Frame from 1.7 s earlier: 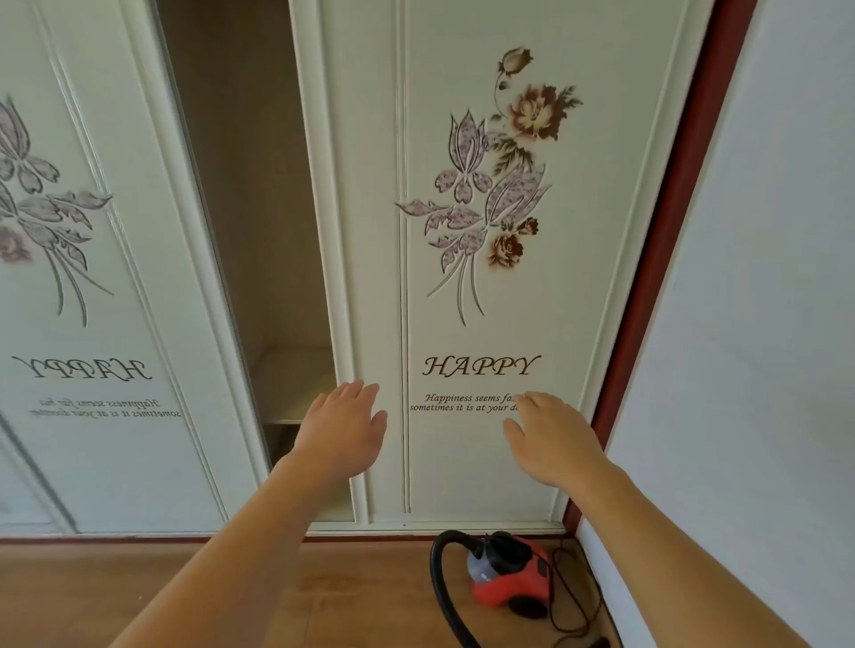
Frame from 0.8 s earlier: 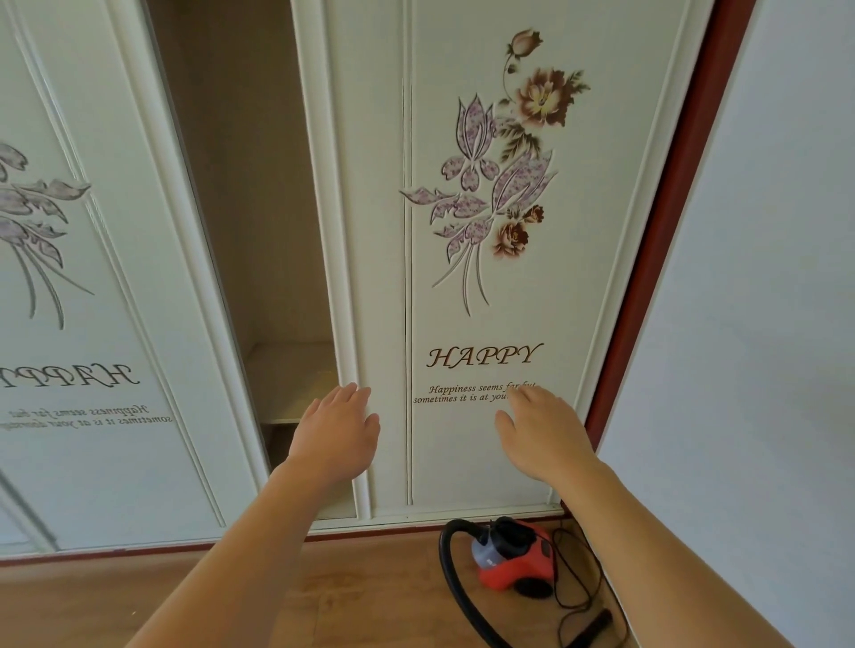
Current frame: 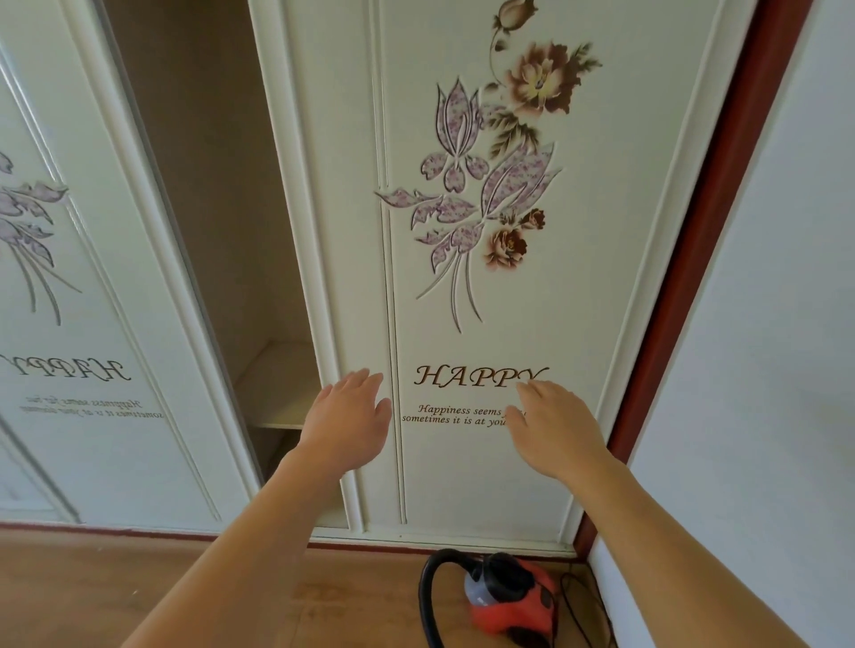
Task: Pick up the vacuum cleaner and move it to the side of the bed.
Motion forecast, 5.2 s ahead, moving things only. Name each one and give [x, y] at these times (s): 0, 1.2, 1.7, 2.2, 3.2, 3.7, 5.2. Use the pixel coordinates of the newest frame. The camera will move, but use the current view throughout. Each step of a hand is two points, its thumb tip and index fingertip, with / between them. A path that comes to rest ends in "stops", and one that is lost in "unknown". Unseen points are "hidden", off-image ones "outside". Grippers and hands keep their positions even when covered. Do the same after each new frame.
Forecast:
left hand: [385, 394]/[379, 368] [443, 356]/[439, 343] [461, 381]/[449, 372] [442, 417]/[433, 408] [442, 530]/[437, 526] [445, 581]/[440, 573] [434, 612]/[415, 586]
right hand: [512, 404]/[519, 388] [537, 371]/[543, 365] [545, 386]/[544, 379] [521, 420]/[522, 421] [509, 513]/[512, 517] [504, 556]/[507, 558] [495, 562]/[500, 570]

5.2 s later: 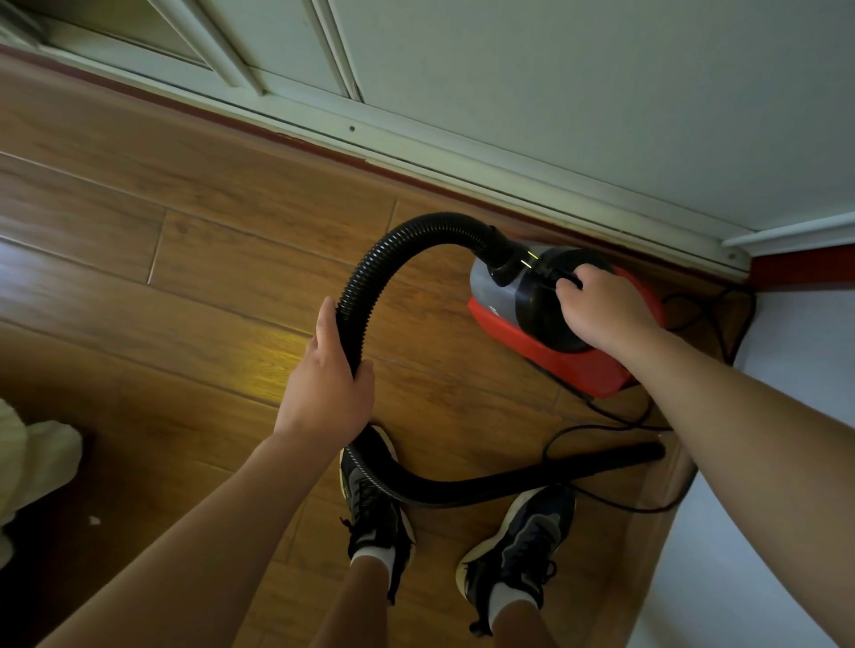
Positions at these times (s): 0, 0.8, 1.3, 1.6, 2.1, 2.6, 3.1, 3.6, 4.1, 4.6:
red and black vacuum cleaner with hose: [561, 313] [521, 342] [505, 366] [502, 362] [459, 372] hidden hidden hidden hidden hidden
black power plug with cord: [545, 270] [516, 291] [520, 301] [521, 273] hidden hidden hidden hidden hidden hidden
left hand: [364, 358]/[327, 293] [336, 366]/[297, 316] [298, 382]/[221, 313] [237, 430]/[80, 307] unknown
right hand: [564, 276]/[565, 289] [528, 306]/[527, 321] [533, 328]/[522, 369] [541, 307]/[521, 367] unknown

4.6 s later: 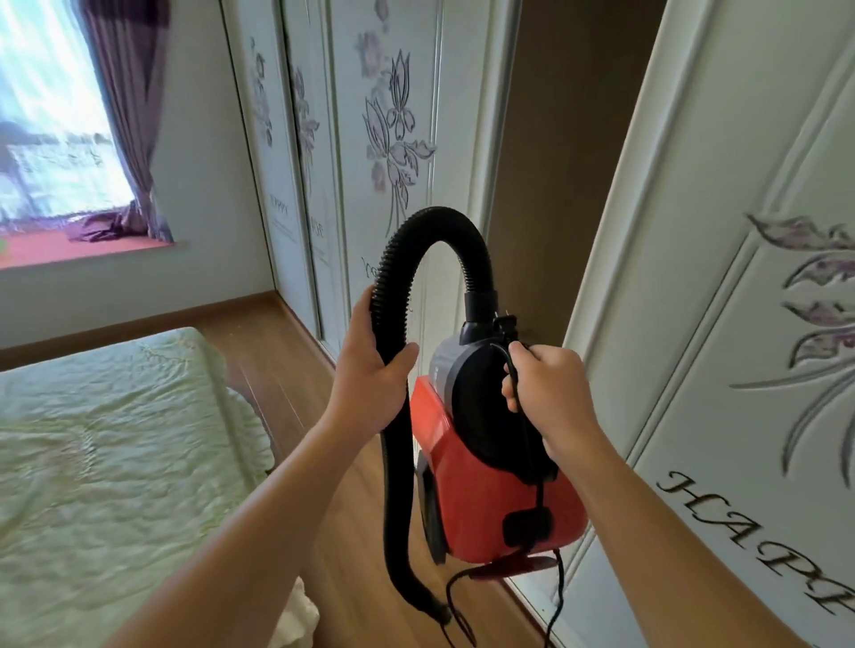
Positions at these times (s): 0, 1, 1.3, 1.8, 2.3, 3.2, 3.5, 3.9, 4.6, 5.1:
red and black vacuum cleaner with hose: [496, 441] [378, 305] [369, 276] [320, 251] [279, 229] [245, 201] [222, 196] [202, 183] [193, 174] [155, 175]
black power plug with cord: [506, 327] [372, 247] [356, 233] [313, 215] [276, 196] [235, 177] [216, 174] [199, 163] [177, 157] [135, 157]
left hand: [410, 346]/[394, 284] [317, 264]/[307, 228] [307, 248]/[294, 214] [270, 224]/[259, 198] [236, 206]/[225, 185] [202, 185]/[191, 169] [183, 179]/[173, 166] [166, 168]/[157, 152] [149, 161]/[136, 149] [109, 160]/[94, 151]
right hand: [517, 346]/[505, 380] [379, 257]/[376, 275] [362, 241]/[358, 253] [319, 222]/[316, 232] [282, 202]/[277, 212] [240, 183]/[238, 189] [221, 179]/[220, 186] [203, 168]/[200, 173] [182, 162]/[184, 166] [139, 162]/[141, 164]

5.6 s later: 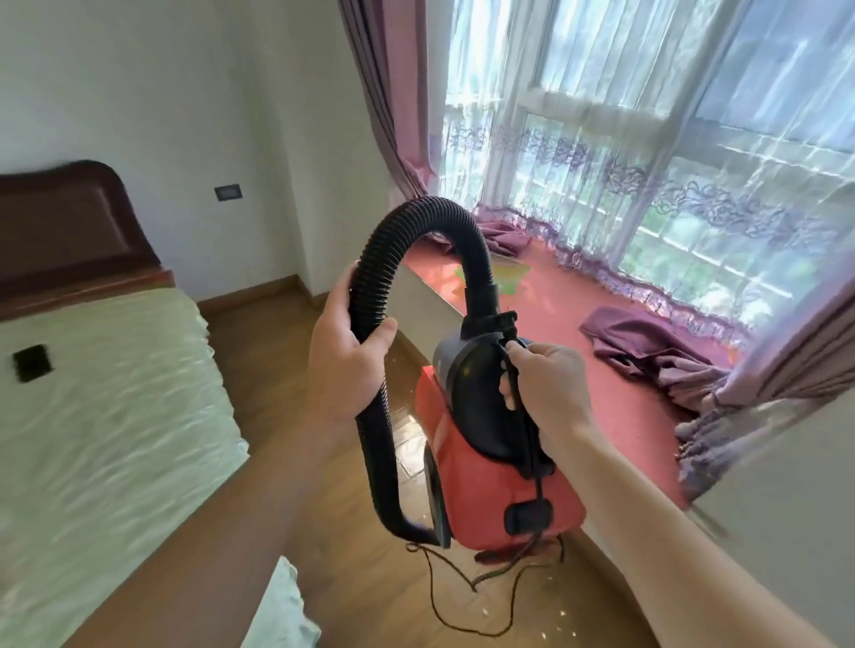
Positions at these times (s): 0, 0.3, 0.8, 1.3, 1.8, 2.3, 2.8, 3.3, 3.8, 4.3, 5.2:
red and black vacuum cleaner with hose: [494, 433] [420, 357] [355, 260] [319, 211] [258, 176] [239, 156] [236, 132] [231, 137] [217, 139] [217, 147] [219, 167]
black power plug with cord: [506, 325] [423, 270] [346, 203] [310, 163] [260, 135] [235, 118] [230, 101] [225, 110] [207, 114] [199, 129] [187, 165]
left hand: [392, 318]/[368, 266] [326, 275]/[299, 233] [273, 209]/[246, 181] [244, 166]/[220, 142] [196, 141]/[179, 122] [181, 128]/[163, 111] [188, 112]/[173, 97] [186, 119]/[170, 109] [173, 125]/[158, 115] [175, 136]/[155, 135] [190, 177]/[177, 174]
right hand: [510, 347]/[500, 371] [429, 291]/[417, 310] [354, 218]/[349, 229] [316, 176]/[314, 186] [267, 146]/[262, 155] [243, 129]/[238, 137] [238, 112]/[235, 116] [232, 119]/[230, 122] [215, 123]/[213, 125] [207, 137]/[208, 137] [196, 168]/[207, 167]

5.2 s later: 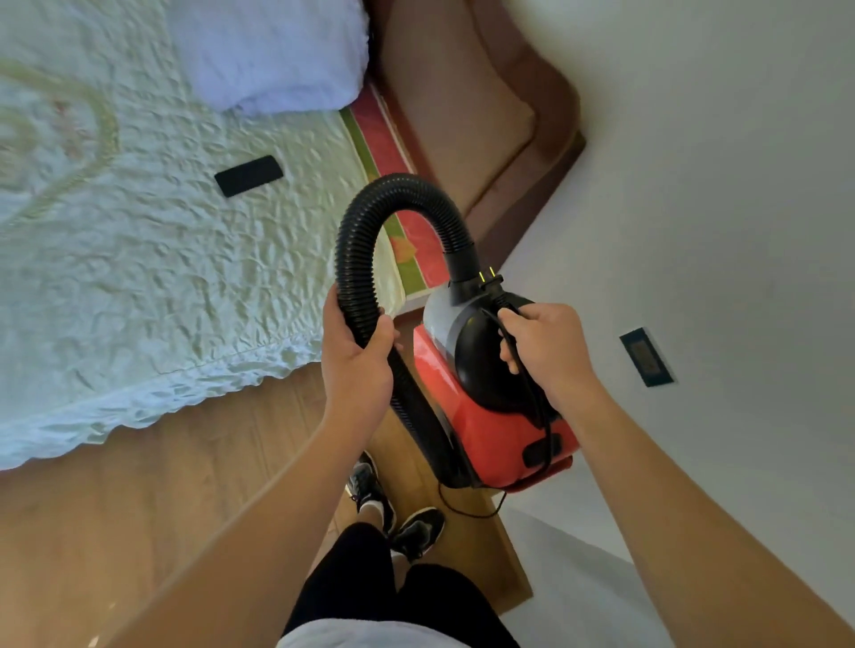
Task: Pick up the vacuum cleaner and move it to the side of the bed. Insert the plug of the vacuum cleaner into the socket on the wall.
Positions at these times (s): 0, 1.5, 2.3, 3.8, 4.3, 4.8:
red and black vacuum cleaner with hose: [494, 382] [436, 377] [428, 373] [421, 359] [429, 387] [423, 375]
black power plug with cord: [493, 289] [392, 355] [389, 365] [394, 364] [402, 387] [399, 374]
left hand: [382, 315]/[362, 280] [352, 394]/[345, 393] [360, 406]/[354, 406] [376, 418]/[371, 416] [380, 435]/[373, 433] [382, 426]/[375, 423]
right hand: [503, 312]/[502, 343] [401, 356]/[416, 364] [397, 365]/[411, 367] [401, 363]/[412, 363] [410, 387]/[420, 389] [407, 373]/[417, 375]

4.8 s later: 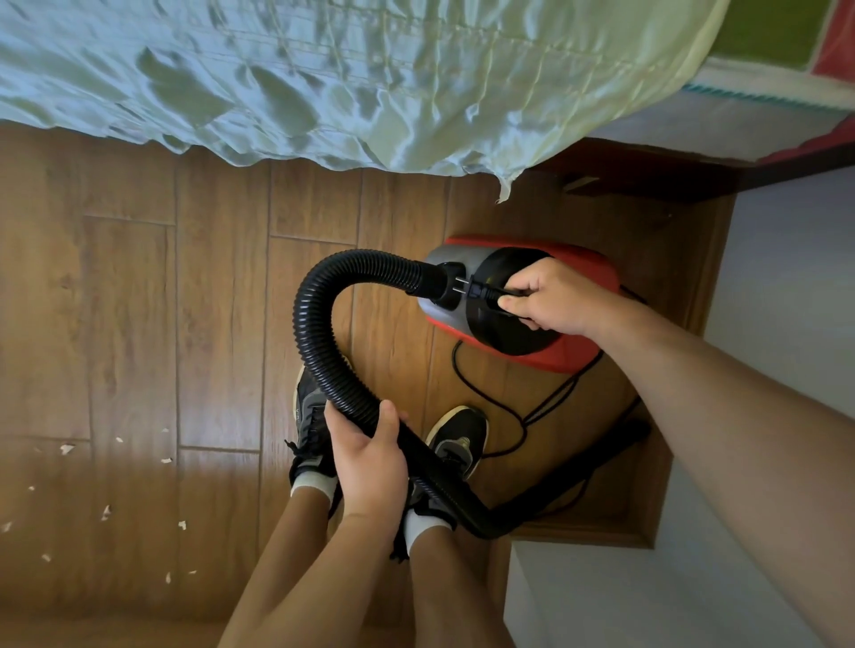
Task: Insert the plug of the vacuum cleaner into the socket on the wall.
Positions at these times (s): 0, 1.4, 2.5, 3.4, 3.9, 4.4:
black power plug with cord: [482, 291] [482, 282] [505, 278] [593, 267] [728, 257] outside
left hand: [385, 402]/[371, 389] [387, 420]/[374, 417] [374, 432]/[332, 392] [449, 399]/[390, 321] [667, 442]/[659, 369] [757, 503]/[791, 457]
right hand: [500, 299]/[525, 320] [499, 286]/[511, 294] [526, 289]/[518, 271] [609, 290]/[605, 265] [727, 290]/[727, 268] outside

